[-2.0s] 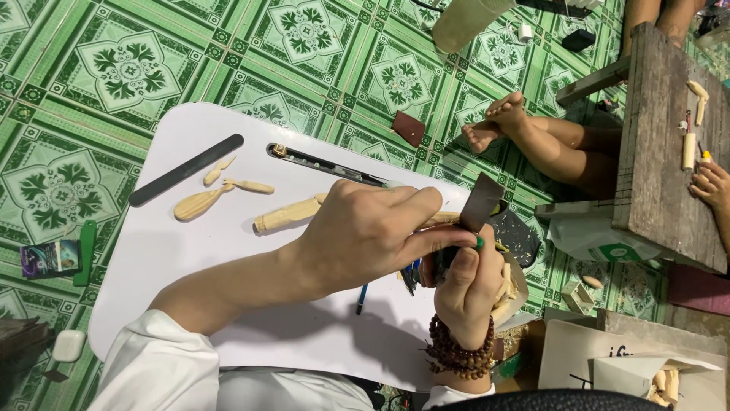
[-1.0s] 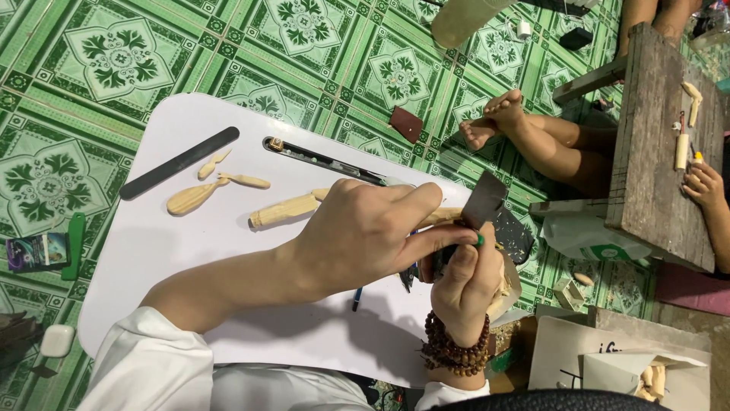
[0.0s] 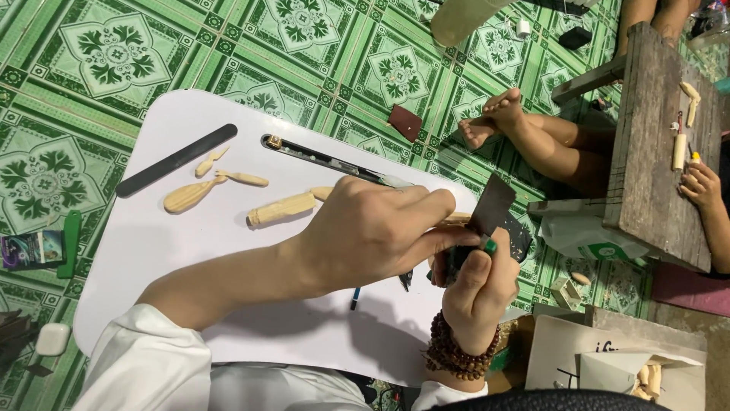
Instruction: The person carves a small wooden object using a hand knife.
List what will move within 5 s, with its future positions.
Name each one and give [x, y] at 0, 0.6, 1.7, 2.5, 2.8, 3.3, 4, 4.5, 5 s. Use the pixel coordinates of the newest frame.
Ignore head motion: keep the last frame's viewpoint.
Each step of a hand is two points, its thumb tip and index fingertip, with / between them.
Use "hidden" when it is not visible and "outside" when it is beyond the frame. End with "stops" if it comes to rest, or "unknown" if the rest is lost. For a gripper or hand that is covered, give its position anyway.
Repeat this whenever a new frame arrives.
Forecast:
green-handled carving knife: [479, 237] [490, 241] [470, 219] [471, 220] [490, 223] [465, 225] [461, 226] [479, 233] [481, 235]
small slender wooden carving: [452, 218] [447, 198] [458, 181] [459, 185] [445, 194] [437, 203] [445, 213] [454, 211] [452, 196]
left hand: [473, 238]/[436, 225] [464, 263]/[457, 213] [467, 238]/[456, 201] [467, 231]/[468, 192] [467, 245]/[466, 198] [472, 240]/[423, 215] [476, 241]/[433, 220] [476, 237]/[434, 217] [468, 236]/[447, 212]
right hand: [484, 254]/[470, 257] [494, 265]/[486, 206] [467, 251]/[479, 194] [463, 242]/[496, 194] [486, 251]/[503, 190] [475, 247]/[454, 208] [472, 240]/[437, 270] [485, 249]/[465, 251] [486, 253]/[453, 210]

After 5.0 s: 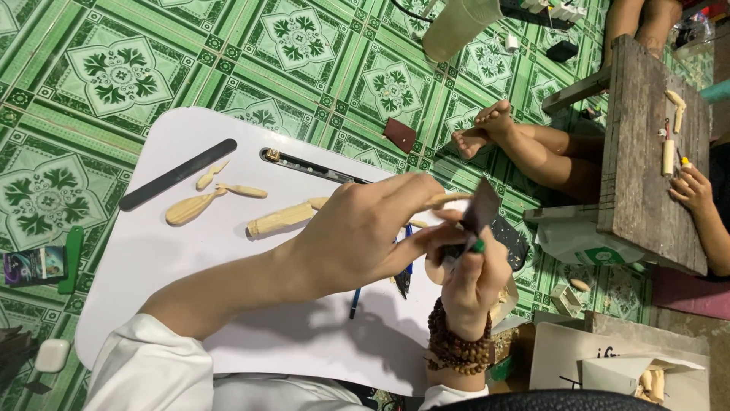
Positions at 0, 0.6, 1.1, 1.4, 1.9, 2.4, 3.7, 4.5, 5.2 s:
green-handled carving knife: [471, 237] [478, 222] [461, 215] [465, 214] [455, 221] [459, 231] [462, 231] [450, 217] [450, 222]
small slender wooden carving: [440, 200] [439, 204] [462, 191] [439, 203] [425, 197] [421, 206] [428, 209] [425, 198] [435, 209]
left hand: [456, 237]/[435, 215] [448, 222]/[441, 207] [448, 227]/[443, 207] [456, 223]/[457, 200] [457, 243]/[409, 210] [467, 258]/[394, 222] [474, 253]/[405, 220] [466, 235]/[393, 213] [474, 237]/[414, 221]
right hand: [476, 254]/[444, 215] [463, 229]/[504, 209] [452, 234]/[480, 197] [456, 231]/[494, 204] [456, 252]/[467, 205] [471, 254]/[440, 227] [465, 256]/[448, 235] [456, 245]/[428, 253] [459, 248]/[412, 236]

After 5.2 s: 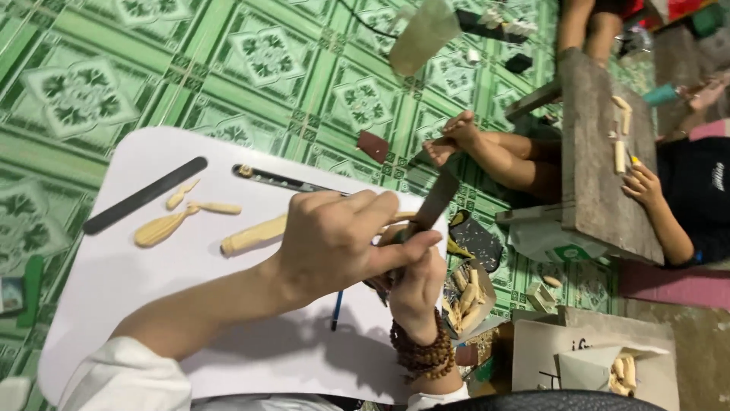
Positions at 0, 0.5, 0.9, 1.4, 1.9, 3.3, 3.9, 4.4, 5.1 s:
green-handled carving knife: [417, 228] [435, 240] [424, 238] [456, 246] [420, 246] [431, 246] [426, 232] [444, 244] [422, 233]
small slender wooden carving: [400, 217] [396, 224] [396, 238] [395, 223] [411, 221] [388, 221] [393, 212] [397, 213] [419, 213]
left hand: [437, 241]/[381, 229] [437, 263]/[372, 246] [432, 252]/[395, 240] [410, 241]/[409, 227] [399, 272]/[437, 223] [418, 255]/[400, 233] [421, 236]/[386, 220] [424, 263]/[406, 226] [418, 243]/[405, 228]
right hand: [427, 253]/[383, 245] [439, 265]/[407, 264] [433, 259]/[389, 248] [450, 268]/[443, 229] [420, 267]/[432, 225] [445, 258]/[419, 240] [435, 249]/[414, 253] [440, 270]/[436, 225] [420, 252]/[440, 224]

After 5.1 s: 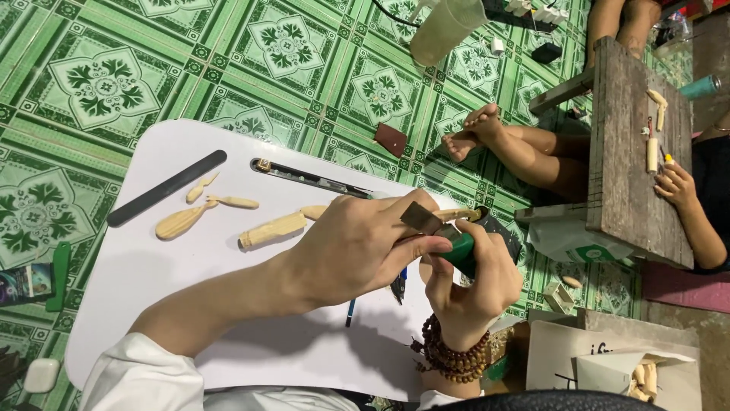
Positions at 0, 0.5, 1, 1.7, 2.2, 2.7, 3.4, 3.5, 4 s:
green-handled carving knife: [447, 234] [448, 236] [451, 237] [446, 229] [472, 240] [457, 240] [451, 232] [454, 230] [464, 227]
small slender wooden carving: [446, 215] [444, 212] [445, 213] [437, 202] [421, 204] [433, 224] [450, 206] [455, 205] [455, 195]
left hand: [444, 245]/[431, 229] [444, 257]/[441, 226] [448, 258]/[438, 228] [444, 241]/[418, 223] [450, 250]/[415, 218] [454, 252]/[427, 229] [442, 249]/[469, 207] [442, 243]/[464, 210] [454, 248]/[440, 220]
right hand: [445, 254]/[466, 225] [444, 261]/[456, 222] [449, 262]/[459, 224] [443, 254]/[460, 209] [475, 271]/[467, 211] [470, 252]/[429, 265] [449, 254]/[461, 222] [454, 254]/[465, 223] [460, 250]/[472, 216]

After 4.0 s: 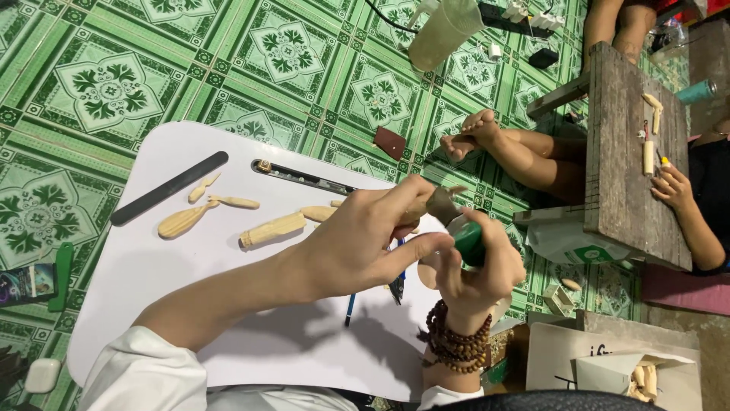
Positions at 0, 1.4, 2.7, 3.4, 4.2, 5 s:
green-handled carving knife: [459, 224] [444, 227] [496, 246] [435, 216] [435, 220] [482, 213]
small slender wooden carving: [449, 192] [433, 203] [438, 202] [437, 179] [441, 180] [419, 181]
left hand: [448, 243]/[435, 217] [429, 239]/[438, 204] [449, 253]/[438, 209] [414, 213]/[456, 178] [423, 230]/[453, 175] [421, 204]/[446, 169]
right hand: [455, 246]/[466, 214] [444, 247]/[463, 210] [515, 259]/[454, 243] [433, 242]/[443, 206] [433, 245]/[462, 187] [468, 237]/[516, 191]

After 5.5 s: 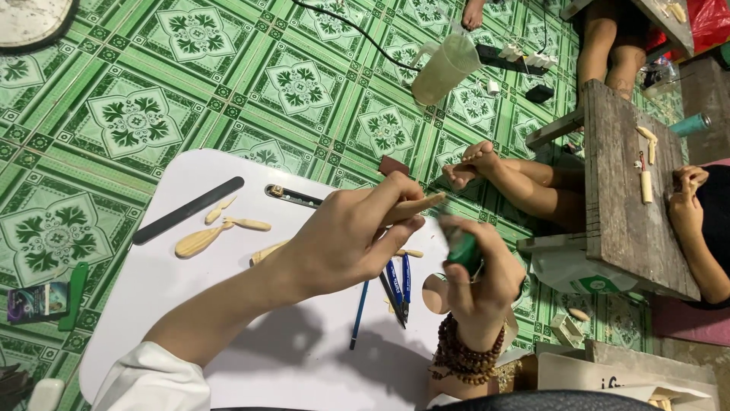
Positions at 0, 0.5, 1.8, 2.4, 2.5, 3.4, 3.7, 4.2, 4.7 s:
green-handled carving knife: [460, 242] [433, 234] [422, 227] [428, 227] [430, 228] [432, 227] [448, 230] [462, 216] [443, 229]
small slender wooden carving: [411, 208] [433, 211] [423, 202] [428, 208] [428, 209] [432, 205] [410, 212] [416, 201] [440, 202]
left hand: [415, 229]/[417, 208] [424, 256]/[446, 213] [426, 238]/[438, 212] [429, 238]/[433, 227] [431, 239]/[440, 220] [433, 243]/[441, 211] [440, 242]/[437, 217] [426, 216]/[432, 209] [438, 237]/[445, 203]
right hand: [455, 270]/[455, 227] [432, 258]/[452, 212] [425, 252]/[438, 210] [430, 251]/[454, 208] [432, 252]/[455, 210] [431, 252]/[450, 215] [437, 255]/[472, 215] [450, 234]/[476, 205] [436, 252]/[470, 214]

